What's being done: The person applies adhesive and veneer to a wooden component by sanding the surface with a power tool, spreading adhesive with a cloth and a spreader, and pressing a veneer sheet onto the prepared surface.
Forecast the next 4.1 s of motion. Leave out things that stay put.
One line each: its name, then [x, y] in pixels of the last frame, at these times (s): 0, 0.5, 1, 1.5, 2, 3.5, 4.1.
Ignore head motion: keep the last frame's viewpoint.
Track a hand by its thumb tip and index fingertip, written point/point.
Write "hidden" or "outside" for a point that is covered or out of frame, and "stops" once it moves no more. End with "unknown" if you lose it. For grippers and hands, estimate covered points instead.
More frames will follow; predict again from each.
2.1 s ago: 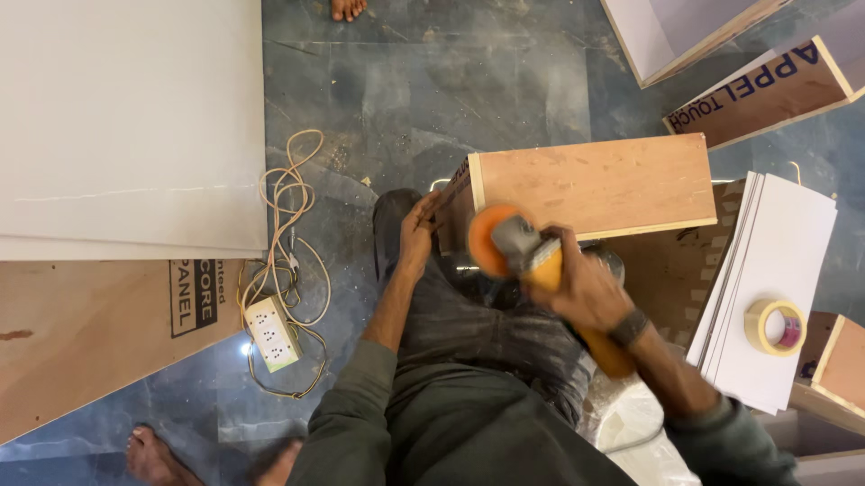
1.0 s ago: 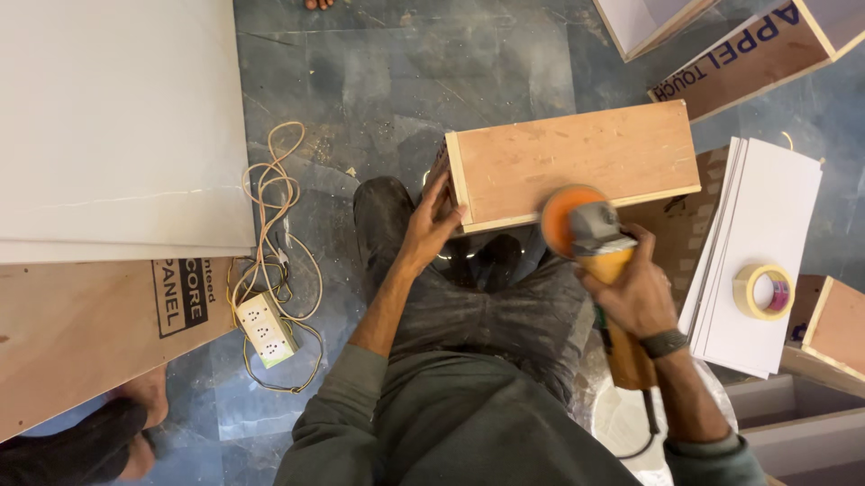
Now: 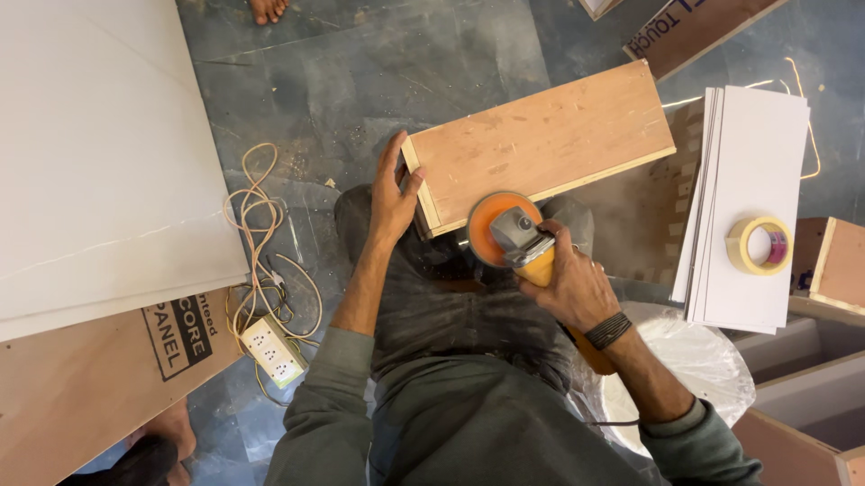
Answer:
yellow angle grinder with orange sanding disc: [539, 270] [592, 255] [696, 219] [509, 269] [557, 265] [564, 267] [621, 254]
right hand: [521, 281]/[547, 222] [569, 263]/[603, 212] [669, 218]/[735, 177] [494, 285]/[516, 219] [540, 277]/[566, 214] [543, 273]/[574, 219] [593, 255]/[640, 203]

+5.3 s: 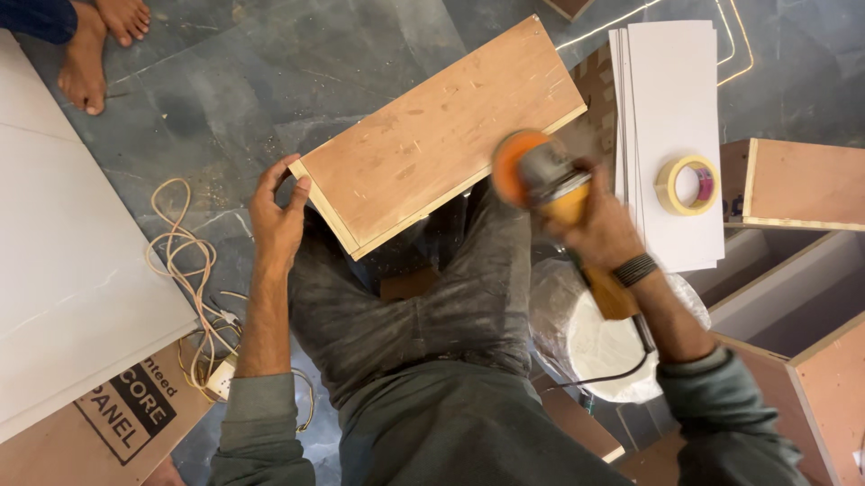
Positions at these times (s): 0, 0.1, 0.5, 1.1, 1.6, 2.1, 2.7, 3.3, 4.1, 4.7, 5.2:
yellow angle grinder with orange sanding disc: [570, 209] [609, 189] [612, 175] [537, 198] [674, 131] [514, 221] [680, 149] [574, 177] [555, 98] [400, 221] [437, 152]
plywood drawer box: [439, 138] [442, 137] [435, 132] [435, 141] [436, 138] [433, 140] [430, 145] [436, 139] [426, 152] [438, 132] [438, 132]
left hand: [308, 177]/[297, 157] [310, 178]/[298, 157] [288, 156]/[314, 156] [268, 141]/[303, 156] [272, 143]/[304, 157] [270, 143]/[299, 156] [266, 147]/[297, 159] [370, 244]/[323, 209] [346, 248]/[325, 221] [250, 269]/[246, 245] [181, 321]/[170, 294]
right hand: [546, 223]/[581, 165] [583, 193]/[627, 136] [585, 185]/[632, 123] [522, 212]/[546, 150] [646, 131]/[704, 74] [505, 232]/[526, 169] [652, 151]/[715, 98] [549, 190]/[587, 122] [532, 103]/[571, 37] [392, 242]/[392, 170] [418, 171]/[455, 96]

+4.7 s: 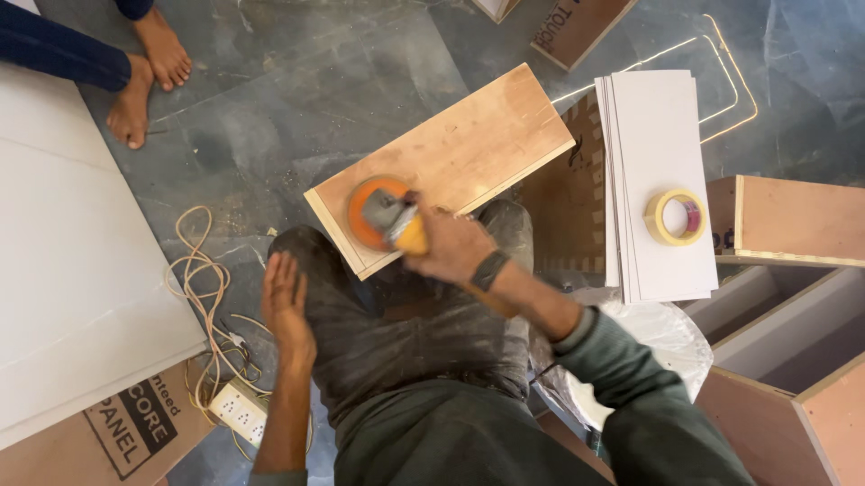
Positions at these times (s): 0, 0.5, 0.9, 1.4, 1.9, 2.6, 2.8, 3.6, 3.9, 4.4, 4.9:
yellow angle grinder with orange sanding disc: [416, 238] [450, 183] [501, 191] [820, 269] [792, 447] [636, 334] [512, 289] [559, 244] [679, 282] outside outside
left hand: [278, 276]/[275, 254] [213, 318]/[206, 293] [245, 305]/[231, 275] [414, 289]/[392, 249] [483, 244]/[470, 200] [401, 285]/[394, 255] [355, 305]/[346, 269] [412, 317]/[407, 285] [618, 410]/[599, 358] [672, 476]/[688, 432] [699, 478]/[724, 415]
right hand: [408, 257]/[412, 191] [436, 194]/[472, 129] [478, 207]/[499, 165] [753, 214]/[776, 193] [762, 355]/[781, 344] [604, 334]/[642, 287] [496, 299]/[523, 237] [554, 261]/[590, 210] [661, 271]/[725, 242] [820, 401]/[838, 388] [734, 414]/[761, 422]

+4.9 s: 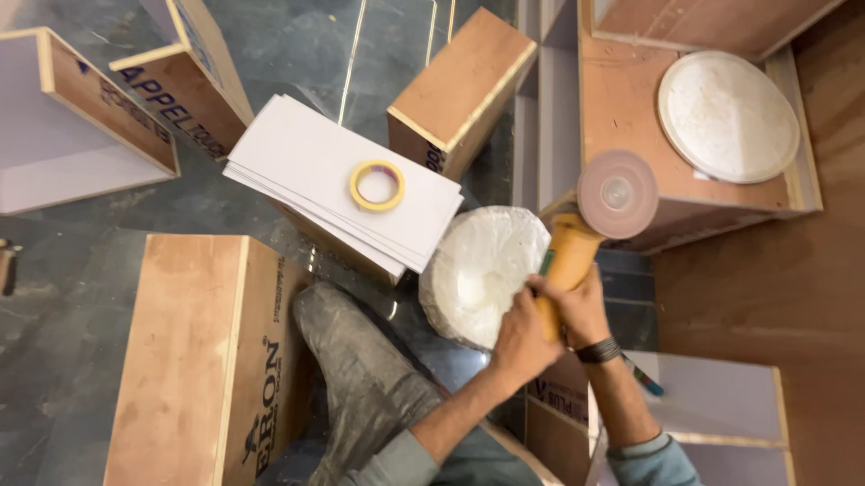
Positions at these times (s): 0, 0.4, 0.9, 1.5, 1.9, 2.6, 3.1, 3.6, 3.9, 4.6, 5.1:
yellow angle grinder with orange sanding disc: [576, 250] [611, 137] [634, 155] [662, 177] stops
roll of masking tape: [377, 186] [377, 186] [377, 186] [377, 194] [451, 138] [433, 159] [433, 159] [433, 159] [433, 159] [433, 159] hidden
white veneer sheet with grey-brown back: [351, 175] [351, 175] [351, 175] [351, 175] [351, 175] [360, 138] [366, 126] [187, 224] [278, 314] [219, 346] [190, 338]
left hand: [568, 344]/[536, 284] [392, 410]/[375, 378] [278, 458]/[268, 442] outside/[285, 472] outside outside/[286, 484] outside outside outside outside outside
right hand: [539, 276]/[566, 251] [596, 161]/[606, 142] [509, 157]/[510, 139] [403, 213]/[395, 202] [444, 169]/[452, 143] [434, 181]/[447, 164] [366, 178]/[352, 146] [307, 278]/[261, 284] [316, 295]/[283, 318] [413, 244]/[410, 241] [560, 346]/[555, 343]

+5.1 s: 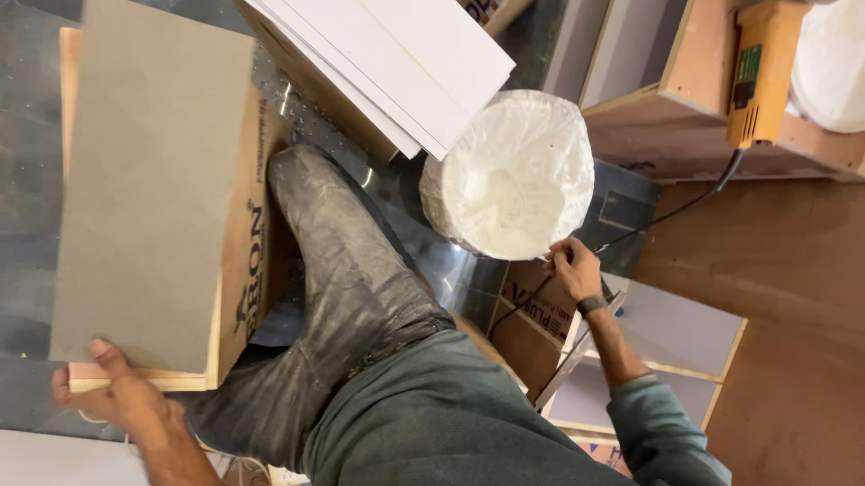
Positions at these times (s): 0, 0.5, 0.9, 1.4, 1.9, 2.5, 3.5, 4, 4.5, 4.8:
white veneer sheet with grey-brown back: [151, 189] [139, 177] [155, 171] [161, 169] [153, 171] [177, 168] [154, 152] stops
small flat adhesive spreader: hidden hidden hidden hidden [512, 268] [545, 270] [481, 165] [480, 169] [573, 196] [544, 266]
left hand: [107, 351]/[68, 372] [89, 340]/[59, 358] [100, 336]/[68, 351] [96, 338]/[64, 357] [91, 345]/[56, 365] [103, 343]/[74, 359] [63, 484]/outside outside [125, 418]/[113, 424] [110, 375]/[78, 386]
right hand: [558, 252]/[553, 248] [504, 269]/[507, 249] [511, 254]/[509, 247] [527, 252]/[508, 241] [538, 263]/[519, 264] [578, 272]/[572, 269] [491, 168]/[477, 162] [476, 168]/[473, 161] [584, 203]/[591, 199] [559, 262]/[554, 258]

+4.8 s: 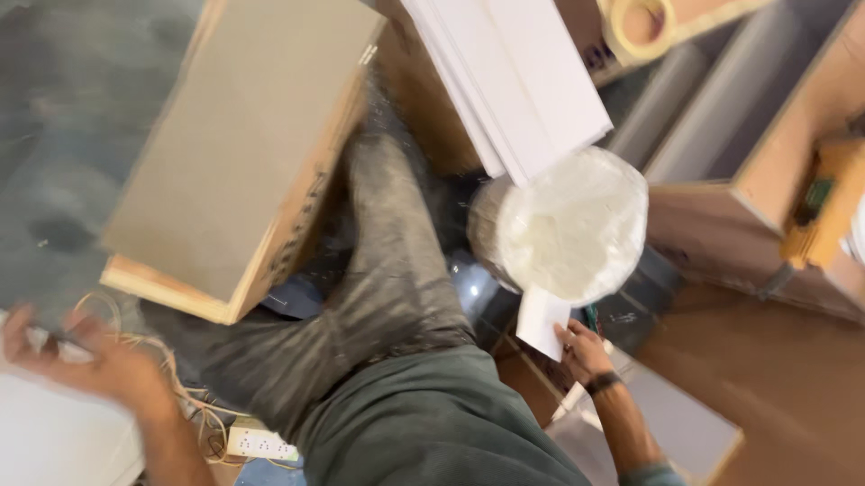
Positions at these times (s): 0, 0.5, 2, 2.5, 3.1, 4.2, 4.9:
white veneer sheet with grey-brown back: [243, 135] [187, 181] [167, 193] [157, 188] [149, 189] [145, 197] [211, 180]
small flat adhesive spreader: [543, 321] [302, 41] [276, 33] [362, 47] [345, 109] [273, 211] [236, 62]
left hand: [88, 311]/[51, 313] [179, 198]/[126, 194] [171, 213]/[136, 176] [164, 210]/[131, 176] [163, 211]/[126, 177] [155, 208]/[105, 178] [199, 213]/[148, 213]
right hand: [559, 323]/[555, 317] [345, 88]/[318, 47] [318, 8]/[279, 19] [401, 29]/[363, 39] [377, 109]/[326, 105] [296, 213]/[248, 204] [264, 92]/[275, 64]

